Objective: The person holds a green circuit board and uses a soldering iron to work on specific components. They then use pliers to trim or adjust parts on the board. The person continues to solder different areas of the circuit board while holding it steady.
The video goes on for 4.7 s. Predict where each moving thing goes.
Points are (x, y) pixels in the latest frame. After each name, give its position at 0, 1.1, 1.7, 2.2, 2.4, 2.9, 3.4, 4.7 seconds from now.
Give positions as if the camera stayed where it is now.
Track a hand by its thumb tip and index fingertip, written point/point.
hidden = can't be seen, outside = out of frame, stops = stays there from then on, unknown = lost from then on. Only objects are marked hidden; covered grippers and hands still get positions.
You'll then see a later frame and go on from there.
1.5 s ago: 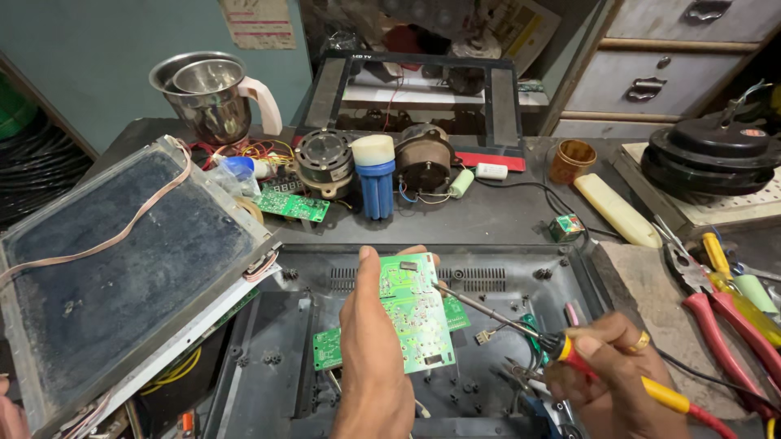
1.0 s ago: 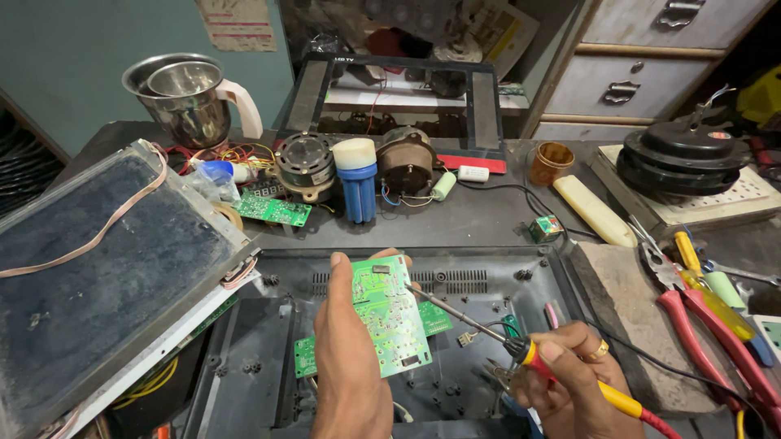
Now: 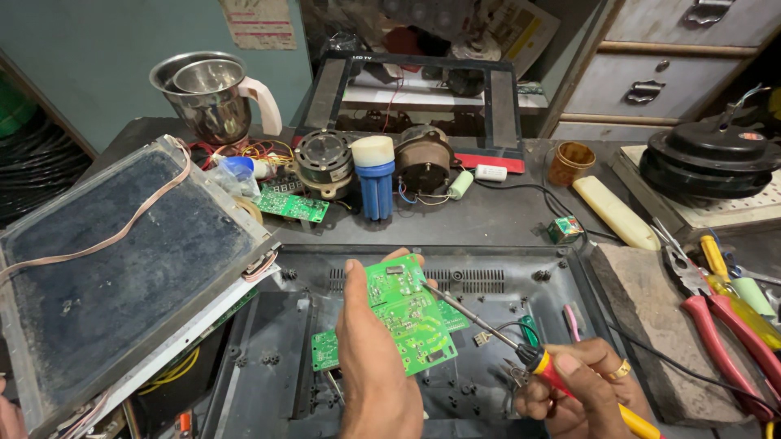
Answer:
red and yellow soldering iron: (543, 363) (543, 368) (544, 367) (545, 366) (536, 370) (529, 371) (528, 371) (520, 377)
right hand: (573, 366)/(557, 361) (570, 367)/(554, 365) (570, 366)/(554, 365) (571, 363)/(556, 358) (564, 365)/(551, 359) (558, 375)/(547, 367) (559, 373)/(547, 367) (546, 381)/(538, 372)

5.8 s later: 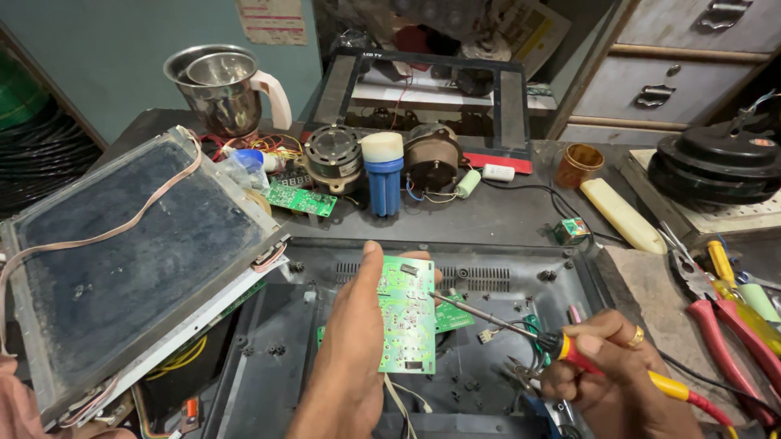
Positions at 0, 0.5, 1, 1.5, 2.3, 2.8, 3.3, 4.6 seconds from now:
green circuit board with black chips: (405, 315) (406, 325) (408, 334) (411, 333) (400, 318) (418, 321) (425, 332) (426, 333)
red and yellow soldering iron: (565, 348) (579, 350) (584, 353) (598, 347) (721, 311) (720, 306) (611, 351) (610, 349)
left hand: (369, 242)/(425, 264) (388, 246)/(438, 278) (398, 255)/(444, 292) (395, 254)/(448, 285) (386, 239)/(433, 269) (400, 249)/(449, 275) (405, 253)/(455, 286) (408, 252)/(459, 289)
right hand: (591, 345)/(579, 344) (601, 345)/(594, 350) (599, 335)/(597, 344) (621, 330)/(599, 339) (710, 294)/(717, 294) (745, 300)/(730, 316) (644, 341)/(620, 341) (638, 336)/(621, 347)

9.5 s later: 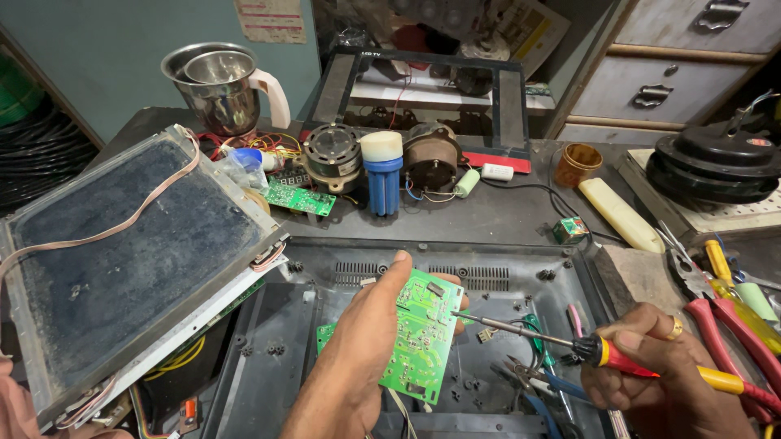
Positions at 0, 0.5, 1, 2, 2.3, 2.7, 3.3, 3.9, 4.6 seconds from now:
red and yellow soldering iron: (603, 352) (603, 352) (603, 351) (584, 349) (582, 349) (582, 350) (586, 350) (602, 348) (601, 350)
left hand: (403, 253)/(455, 291) (402, 253)/(454, 291) (402, 254)/(455, 293) (382, 245)/(438, 270) (381, 244)/(438, 270) (382, 243)/(439, 269) (386, 241)/(444, 268) (390, 241)/(447, 265) (401, 247)/(453, 277)
right hand: (628, 343)/(614, 343) (629, 342)/(613, 343) (628, 342)/(614, 345) (617, 341)/(596, 345) (615, 339)/(593, 343) (614, 341)/(594, 344) (613, 336)/(600, 349) (629, 335)/(624, 347) (632, 336)/(611, 344)

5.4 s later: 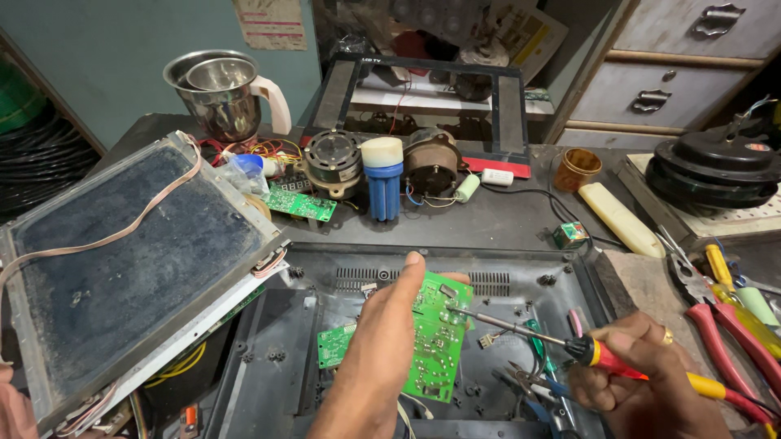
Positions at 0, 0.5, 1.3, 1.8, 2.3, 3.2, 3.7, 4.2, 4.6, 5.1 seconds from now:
red and yellow soldering iron: (594, 354) (573, 368) (546, 410) (553, 406) (562, 402) (558, 404) stops
left hand: (409, 257)/(457, 283) (408, 250)/(450, 277) (398, 253)/(445, 276) (399, 250)/(450, 272) (396, 250)/(449, 269) (399, 256)/(446, 271) (399, 250)/(454, 268) (405, 252)/(456, 273) (408, 257)/(453, 273) (403, 264)/(440, 277)
right hand: (628, 343)/(611, 355) (596, 363)/(593, 360) (575, 402)/(580, 402) (584, 405)/(585, 403) (596, 400)/(593, 401) (590, 401)/(590, 400) (582, 410)/(582, 404) (587, 408)/(595, 407) (589, 401)/(595, 400) (587, 412)/(600, 410)

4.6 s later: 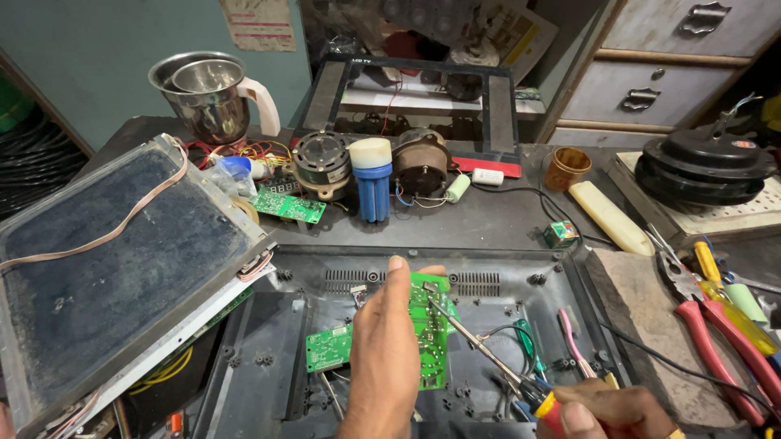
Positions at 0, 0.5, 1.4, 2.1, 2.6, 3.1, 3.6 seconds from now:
red and yellow soldering iron: (545, 405) (547, 408) (572, 388) (571, 388) (571, 388) (585, 379) (583, 385)
left hand: (393, 260)/(441, 275) (389, 267)/(428, 279) (372, 260)/(429, 276) (373, 258)/(430, 275) (372, 259)/(429, 276) stops
right hand: (578, 401)/(584, 400) (575, 412)/(588, 410) (603, 385)/(599, 388) (607, 381)/(598, 383) (605, 385)/(593, 388) (621, 376)/(608, 379) (624, 369)/(597, 387)

